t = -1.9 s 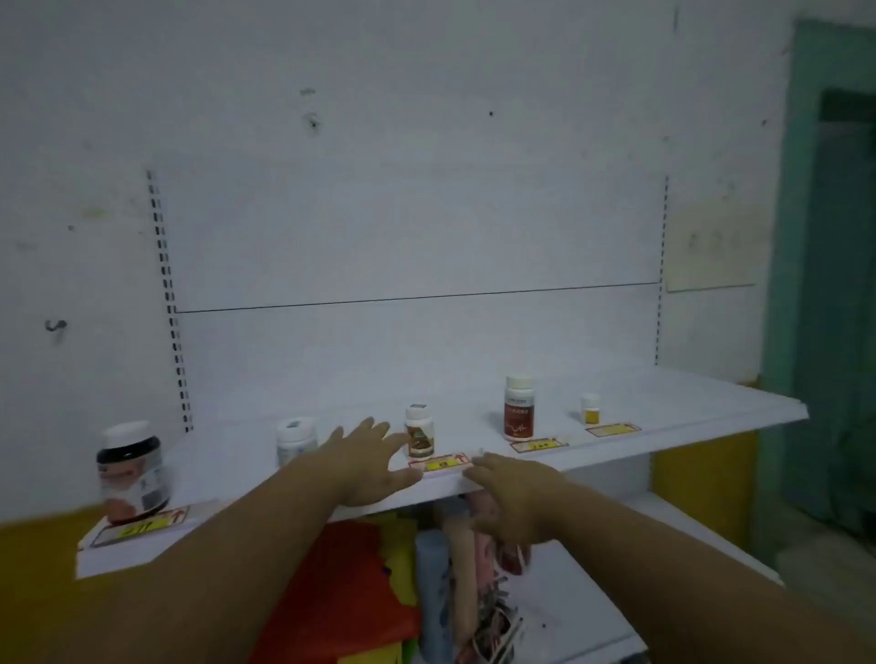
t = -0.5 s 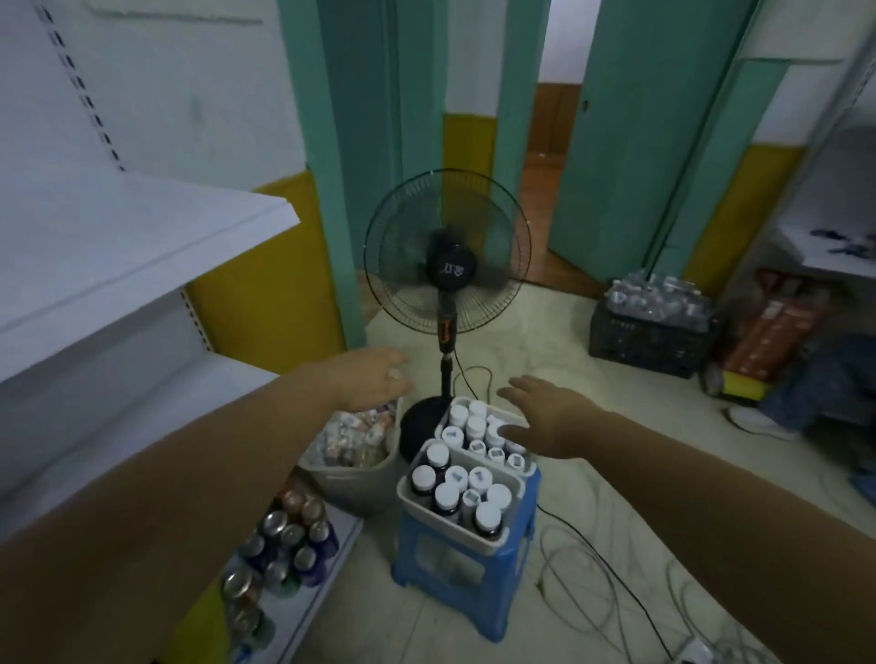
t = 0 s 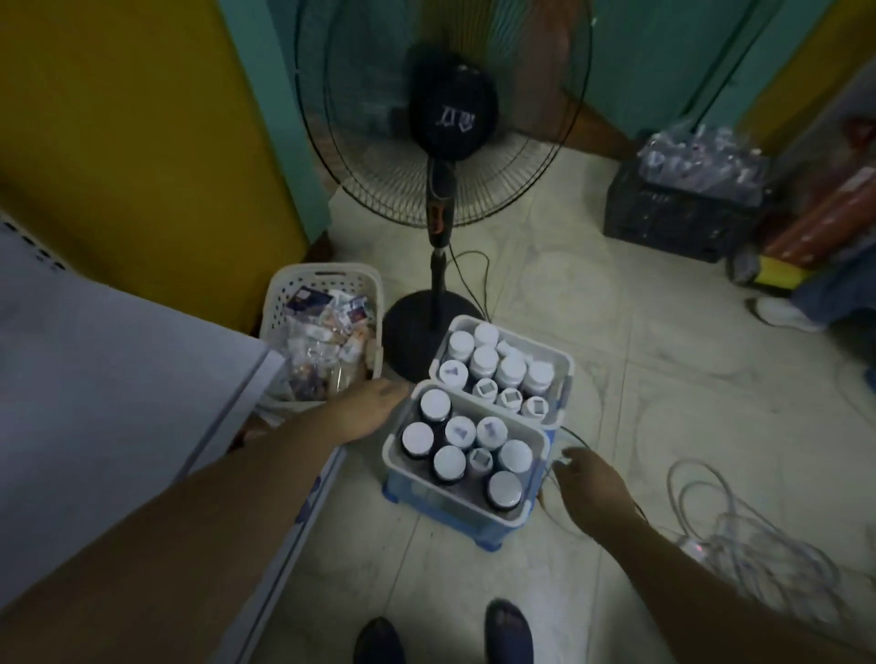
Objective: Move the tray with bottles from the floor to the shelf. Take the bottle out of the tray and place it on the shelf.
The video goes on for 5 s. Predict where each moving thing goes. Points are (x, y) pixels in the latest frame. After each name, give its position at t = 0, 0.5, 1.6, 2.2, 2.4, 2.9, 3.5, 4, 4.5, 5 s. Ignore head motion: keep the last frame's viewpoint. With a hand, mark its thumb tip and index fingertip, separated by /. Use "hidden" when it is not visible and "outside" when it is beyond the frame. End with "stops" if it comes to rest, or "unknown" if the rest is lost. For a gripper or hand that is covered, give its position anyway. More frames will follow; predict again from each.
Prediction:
white tray of dark bottles: (465, 457) (467, 455) outside outside outside outside stops
white tray of white bottles: (501, 372) (501, 372) (501, 372) (501, 372) (501, 372) (501, 372) (501, 372) (512, 364) (505, 377) (457, 361)
left hand: (404, 387)/(402, 402) (406, 415)/(411, 420) outside outside outside outside (460, 338)/(459, 297) (470, 330)/(465, 328) (460, 345)/(448, 345) (400, 373)/(395, 389)
right hand: (557, 462)/(558, 460) (531, 465)/(524, 483) (161, 491)/(174, 493) outside outside (45, 520)/(26, 414) (566, 377)/(577, 329) (570, 380)/(571, 371) (553, 409)/(567, 367) (519, 326)/(502, 297)

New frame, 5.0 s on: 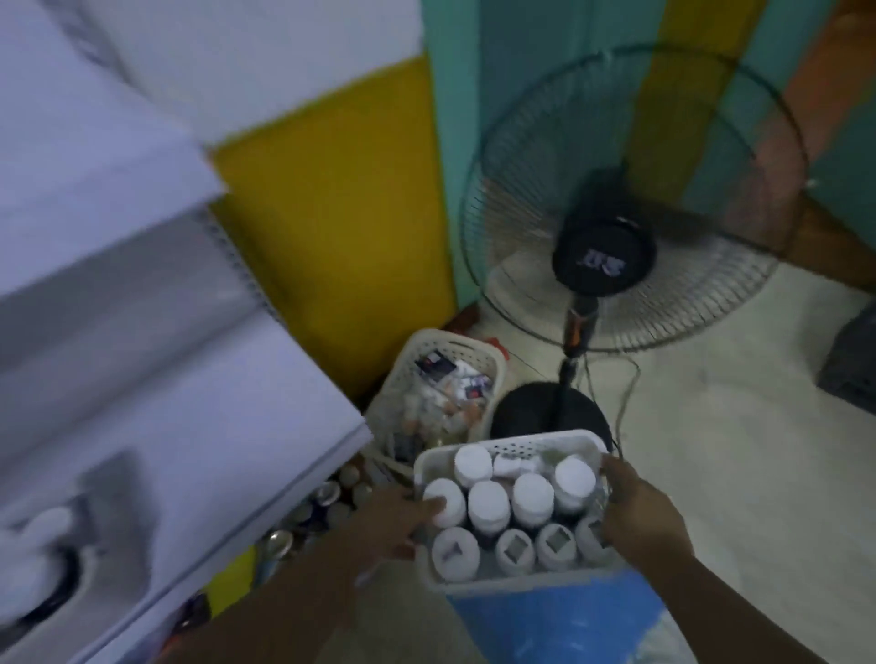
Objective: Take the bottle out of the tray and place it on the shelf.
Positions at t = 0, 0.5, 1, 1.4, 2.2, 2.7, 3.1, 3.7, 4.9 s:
white tray of white bottles: (513, 513) (225, 454) (183, 458) (182, 459) (189, 459) stops
white bottle with red label: (532, 500) (532, 500) (532, 500) (532, 500) (182, 403) outside hidden hidden hidden
white bottle with red label: (574, 483) (574, 483) (574, 483) (574, 483) (243, 376) outside hidden hidden hidden
left hand: (449, 502)/(439, 515) (104, 476)/(97, 507) (92, 479)/(110, 460) (126, 469)/(146, 421) (141, 409)/(142, 385) outside unknown
right hand: (603, 498)/(595, 453) (307, 380)/(314, 358) (269, 397)/(269, 388) (250, 412)/(263, 371) (183, 374)/(203, 344) outside unknown

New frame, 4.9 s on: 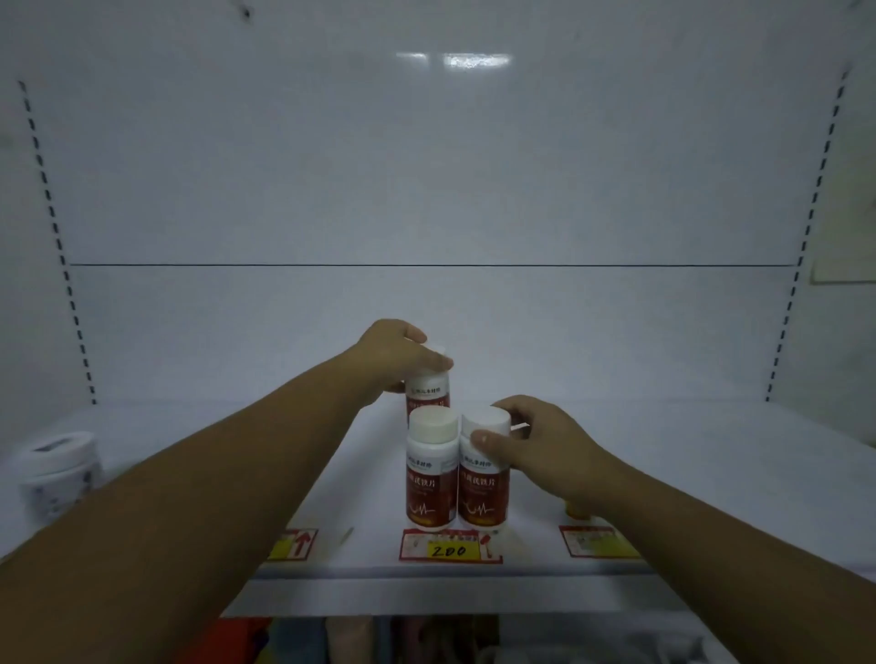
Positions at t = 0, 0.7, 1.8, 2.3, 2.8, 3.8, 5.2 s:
white bottle with red label: (427, 394) (443, 408) stops
white bottle with red label: outside outside outside outside (749, 662) outside (422, 332)
white bottle with red label: outside outside outside outside outside outside (500, 392)
left hand: (452, 365)/(429, 346) (477, 373)/(463, 350) outside outside outside outside (442, 302)/(431, 288)
right hand: (471, 430)/(479, 412) (532, 392)/(542, 368) outside outside outside outside/(793, 661) (490, 350)/(489, 359)

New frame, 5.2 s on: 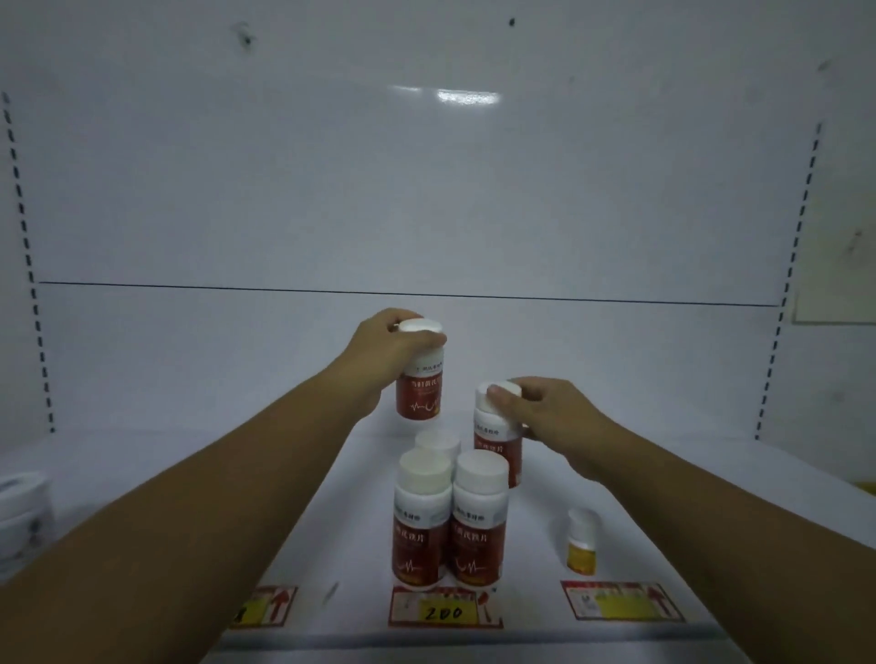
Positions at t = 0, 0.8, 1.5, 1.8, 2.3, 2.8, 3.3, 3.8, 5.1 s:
white bottle with red label: (420, 370) (447, 424) hidden hidden hidden hidden hidden hidden hidden
white bottle with red label: (498, 433) (483, 441) (482, 456) stops
white bottle with red label: outside outside outside outside outside outside outside outside (595, 489)
white bottle with white label: outside outside outside outside outside outside outside outside (472, 571)
left hand: (440, 335)/(427, 321) (467, 402)/(448, 407) (823, 506)/(733, 425) outside outside outside outside outside (527, 482)/(494, 450)
right hand: (489, 387)/(486, 397) (475, 418)/(473, 431) outside/(841, 507) outside outside outside outside outside (637, 397)/(596, 417)

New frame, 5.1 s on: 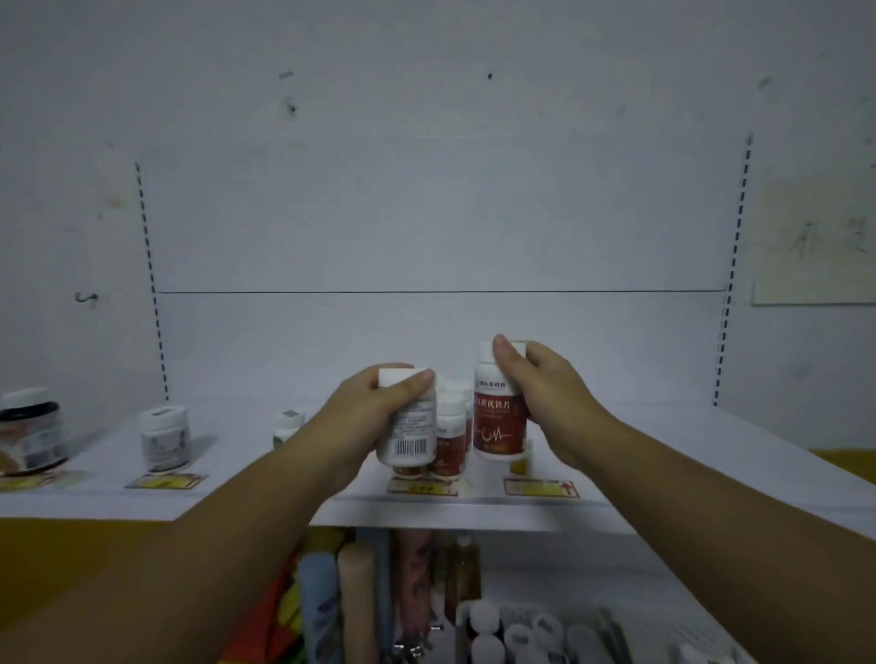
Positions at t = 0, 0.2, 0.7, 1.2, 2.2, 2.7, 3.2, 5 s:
white bottle with red label: (501, 401) (493, 345) (479, 347) (456, 381) hidden hidden hidden hidden
white bottle with white label: (407, 418) (392, 372) (378, 347) (378, 351) (208, 418) (208, 432) stops
left hand: (429, 373)/(427, 368) (406, 332)/(402, 325) (389, 316)/(386, 309) (381, 325)/(385, 318) (200, 396)/(207, 388) (206, 398)/(218, 388) (338, 342)/(340, 315) outside/(707, 658)
right hand: (494, 336)/(486, 352) (489, 292)/(492, 299) (468, 311)/(479, 316) (444, 373)/(451, 382) (199, 400)/(207, 390) (202, 404)/(220, 390) (355, 385)/(365, 340) (728, 660)/outside

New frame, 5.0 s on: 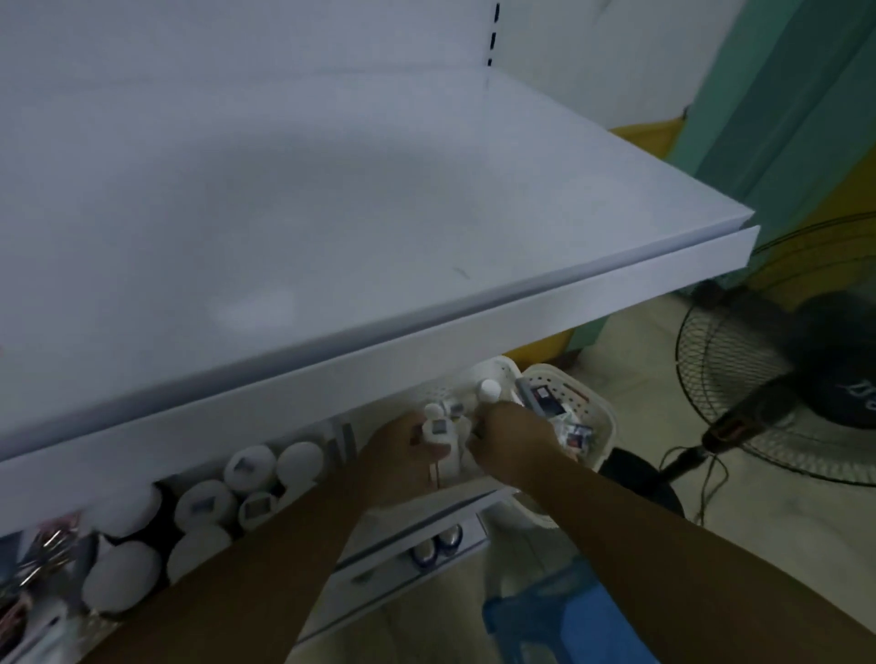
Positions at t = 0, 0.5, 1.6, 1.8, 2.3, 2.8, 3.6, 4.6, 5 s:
white bottle with orange-green label: (441, 449) (438, 587) hidden hidden hidden hidden hidden hidden hidden
left hand: (446, 445)/(447, 434) (457, 545)/(431, 488) unknown
right hand: (468, 428)/(475, 425) (508, 457)/(490, 428) unknown

